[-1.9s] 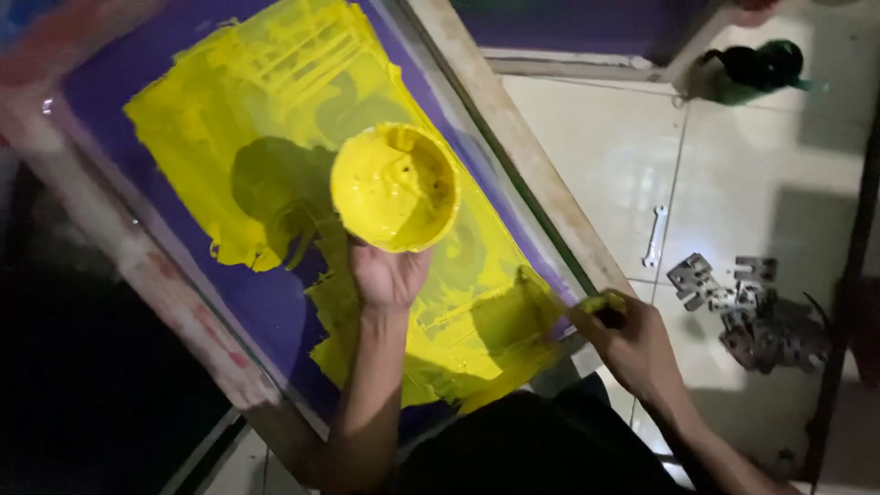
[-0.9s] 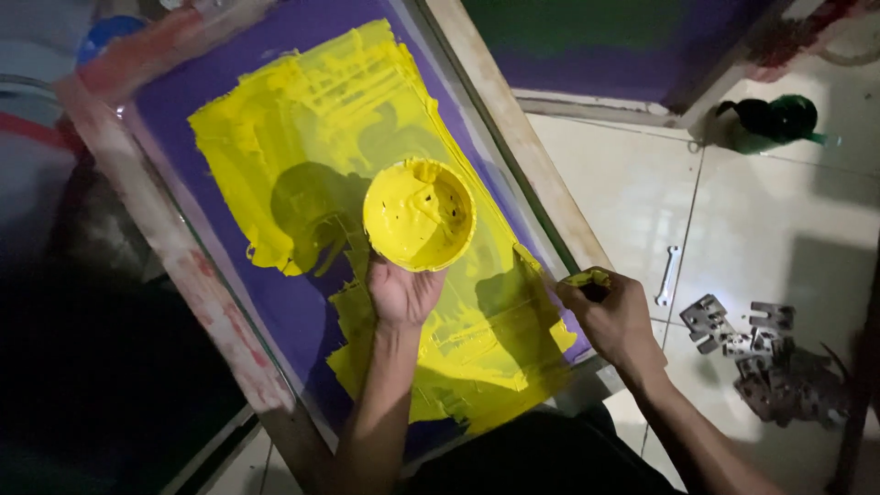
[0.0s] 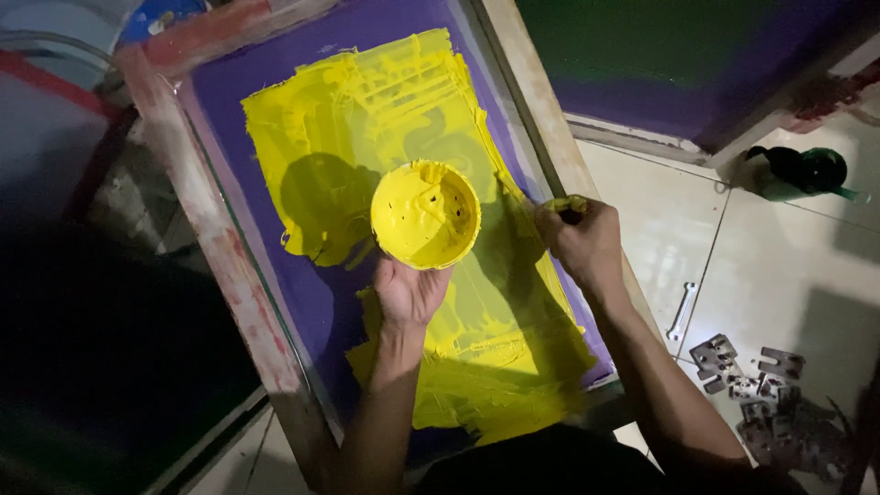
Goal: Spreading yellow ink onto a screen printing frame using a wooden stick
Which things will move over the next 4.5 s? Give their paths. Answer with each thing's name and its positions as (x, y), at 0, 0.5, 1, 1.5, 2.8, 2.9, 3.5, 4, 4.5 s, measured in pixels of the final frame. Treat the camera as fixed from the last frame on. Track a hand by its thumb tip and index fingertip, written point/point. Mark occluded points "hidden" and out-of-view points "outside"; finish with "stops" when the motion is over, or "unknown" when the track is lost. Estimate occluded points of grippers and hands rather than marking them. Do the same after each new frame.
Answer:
cup of yellow ink: (425, 214) (446, 229) (457, 245) (451, 241) (303, 269) (280, 260) (263, 275) (272, 271) (281, 268)
flat wooden stick: (524, 201) (546, 224) (528, 265) (571, 239) (476, 309) (445, 265) (398, 246) (413, 286) (431, 321)
left hand: (386, 242)/(408, 200) (389, 239)/(435, 195) (396, 266)/(441, 211) (397, 266)/(436, 211) (269, 293)/(299, 245) (242, 287)/(272, 239) (214, 299)/(235, 250) (228, 301)/(249, 250) (236, 297)/(259, 250)
right hand: (541, 214)/(550, 235) (593, 222)/(583, 238) (604, 263)/(572, 266) (656, 217)/(632, 234) (525, 311)/(516, 307) (492, 270)/(485, 257) (430, 240)/(425, 240) (450, 285)/(444, 279) (460, 333)/(470, 323)

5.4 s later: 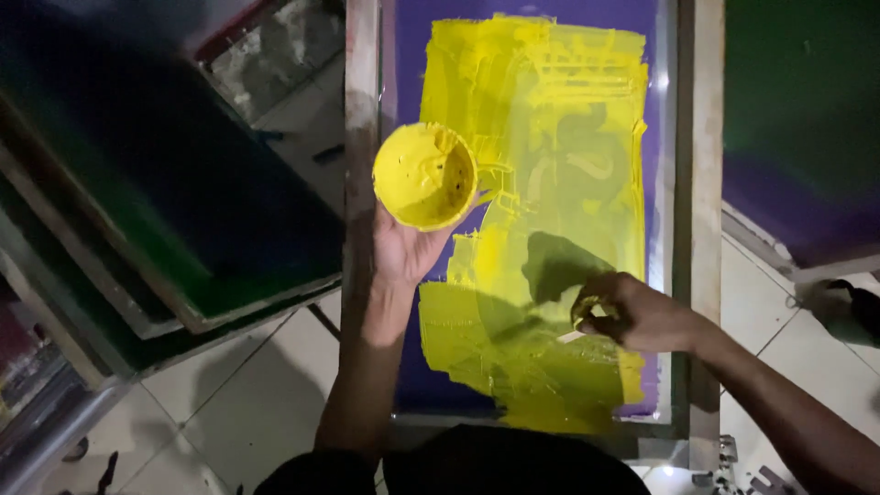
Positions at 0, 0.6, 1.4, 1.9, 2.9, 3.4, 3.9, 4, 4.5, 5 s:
cup of yellow ink: (425, 176) (494, 200) (504, 212) (494, 206) (432, 187) (414, 188) (420, 186) (425, 185) (436, 185) (501, 195)
flat wooden stick: (557, 344) (587, 205) (564, 243) (612, 228) (551, 211) (531, 157) (532, 191) (528, 203) (566, 207) (562, 194)
left hand: (388, 187)/(427, 153) (447, 228)/(488, 172) (452, 218)/(489, 180) (447, 207)/(488, 174) (391, 188)/(430, 150) (366, 189)/(403, 150) (369, 189)/(407, 150) (372, 190)/(412, 148) (386, 190)/(424, 150) (440, 196)/(478, 158)
right hand: (581, 322)/(578, 325) (641, 229)/(635, 218) (619, 266)/(621, 265) (708, 235)/(702, 254) (599, 233)/(594, 223) (568, 164)/(559, 160) (558, 204)/(549, 194) (548, 216)/(546, 207) (604, 212)/(600, 235) (604, 211)/(596, 207)

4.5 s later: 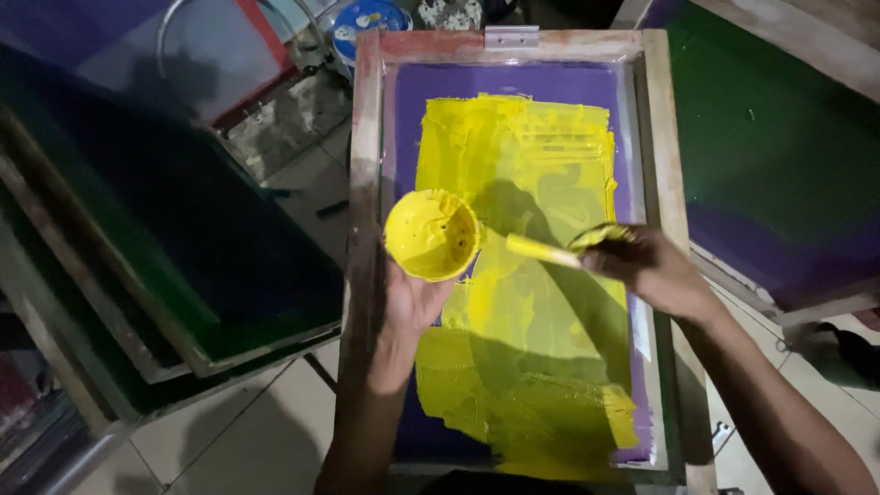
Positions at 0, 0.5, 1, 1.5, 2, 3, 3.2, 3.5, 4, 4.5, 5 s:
cup of yellow ink: (432, 235) (491, 243) (486, 248) (482, 237) (478, 234) (457, 230) (472, 242) (464, 241) (377, 229) (387, 234) (398, 234)
flat wooden stick: (547, 253) (543, 241) (570, 257) (509, 268) (561, 251) (552, 265) (501, 280) (506, 289) (540, 232) (553, 111) (546, 127)
left hand: (386, 240)/(421, 204) (435, 245)/(469, 211) (439, 250)/(472, 221) (437, 247)/(462, 216) (434, 242)/(460, 212) (420, 252)/(446, 205) (432, 266)/(457, 219) (429, 263)/(453, 214) (341, 253)/(355, 207) (336, 245)/(370, 211) (350, 237)/(380, 203)
right hand: (581, 257)/(579, 278) (581, 256)/(575, 253) (635, 263)/(615, 271) (561, 297)/(565, 307) (625, 278)/(606, 277) (590, 284)/(582, 286) (543, 309)/(535, 303) (536, 318)/(553, 294) (557, 240)/(565, 254) (572, 120)/(571, 129) (556, 137)/(556, 149)

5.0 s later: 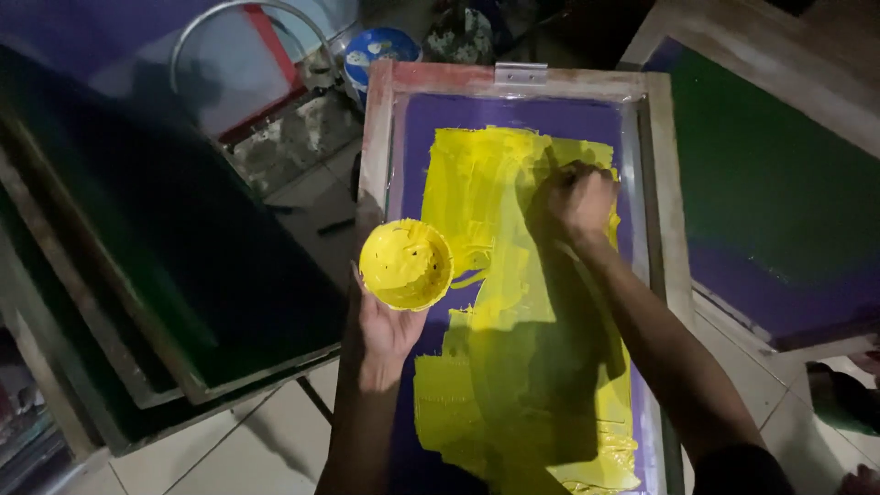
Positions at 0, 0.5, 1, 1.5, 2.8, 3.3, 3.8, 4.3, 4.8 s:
cup of yellow ink: (406, 265) (411, 266) (413, 268) (406, 250) (464, 263) (456, 265) (395, 254) (387, 261) (383, 258)
flat wooden stick: (553, 162) (535, 164) (521, 173) (522, 178) (490, 272) (518, 306) (584, 189) (541, 170) (509, 173)
left hand: (357, 266)/(389, 233) (364, 265)/(390, 234) (367, 265)/(395, 231) (362, 258)/(393, 223) (424, 284)/(448, 233) (412, 273)/(441, 239) (345, 258)/(378, 221) (340, 266)/(376, 231) (338, 263)/(368, 228)
right hand: (562, 173)/(562, 184) (553, 173)/(544, 190) (524, 188)/(525, 194) (536, 200)/(549, 210) (548, 311)/(534, 308) (556, 331)/(552, 322) (603, 206)/(602, 208) (553, 179)/(544, 181) (511, 173)/(499, 171)

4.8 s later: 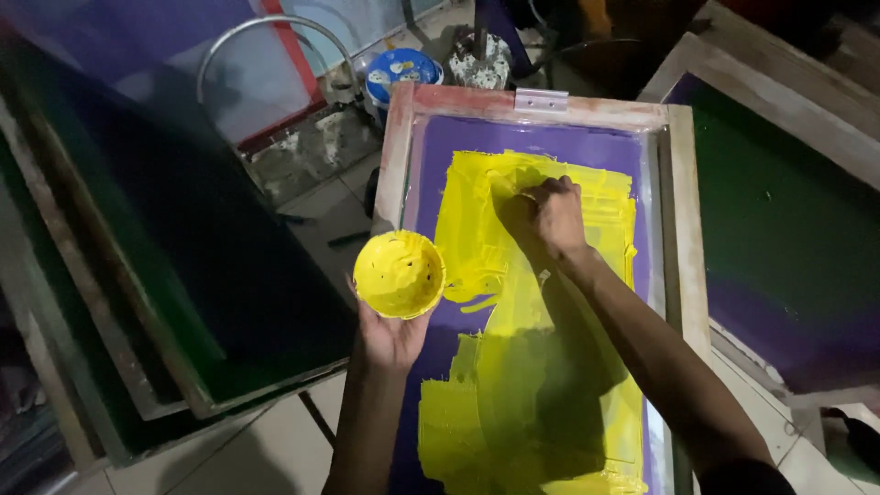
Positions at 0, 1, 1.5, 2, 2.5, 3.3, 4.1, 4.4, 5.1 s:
cup of yellow ink: (399, 275) (403, 269) (404, 268) (459, 277) (474, 286) (489, 289) (478, 289) (471, 286) (420, 285)
flat wooden stick: (527, 195) (499, 260) (507, 290) (526, 263) (514, 303) (519, 294) (563, 274) (525, 293) (658, 292)
left hand: (353, 278)/(386, 243) (355, 273)/(388, 243) (356, 273)/(388, 241) (411, 283)/(436, 251) (429, 294)/(448, 256) (446, 301)/(465, 267) (435, 299)/(460, 266) (427, 290)/(456, 260) (378, 280)/(411, 246)
right hand: (528, 196)/(516, 192) (520, 269)/(513, 268) (526, 292)/(525, 293) (550, 287)/(553, 283) (569, 323)/(552, 322) (552, 323)/(553, 334) (595, 304)/(593, 303) (578, 329)/(562, 323) (674, 313)/(673, 327)

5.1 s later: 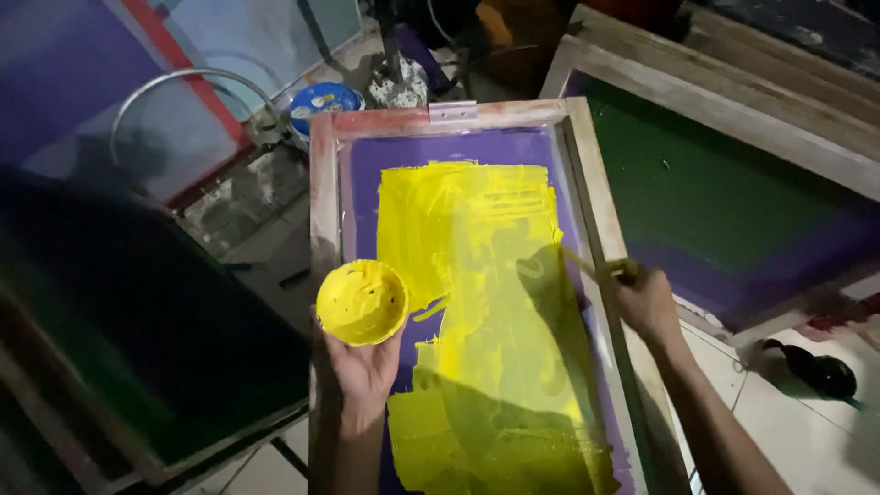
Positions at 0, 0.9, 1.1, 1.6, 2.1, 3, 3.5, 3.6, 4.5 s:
cup of yellow ink: (362, 302) (393, 301) (398, 297) (441, 297) (447, 305) (408, 306) (410, 308) (401, 299) (443, 299)
flat wooden stick: (584, 265) (562, 204) (552, 201) (492, 306) (543, 284) (575, 269) (555, 211) (556, 199) (514, 335)
left hand: (318, 305)/(347, 267) (351, 311)/(376, 279) (361, 315)/(389, 284) (394, 309)/(422, 276) (406, 317)/(433, 284) (374, 324)/(395, 284) (368, 321)/(393, 285) (369, 322)/(398, 283) (395, 310)/(434, 281)
right hand: (601, 281)/(604, 294) (570, 211)/(582, 218) (566, 220)/(576, 244) (545, 327)/(541, 321) (575, 298)/(566, 291) (599, 280)/(587, 286) (579, 221)/(582, 228) (569, 207)/(567, 217) (559, 342)/(549, 337)

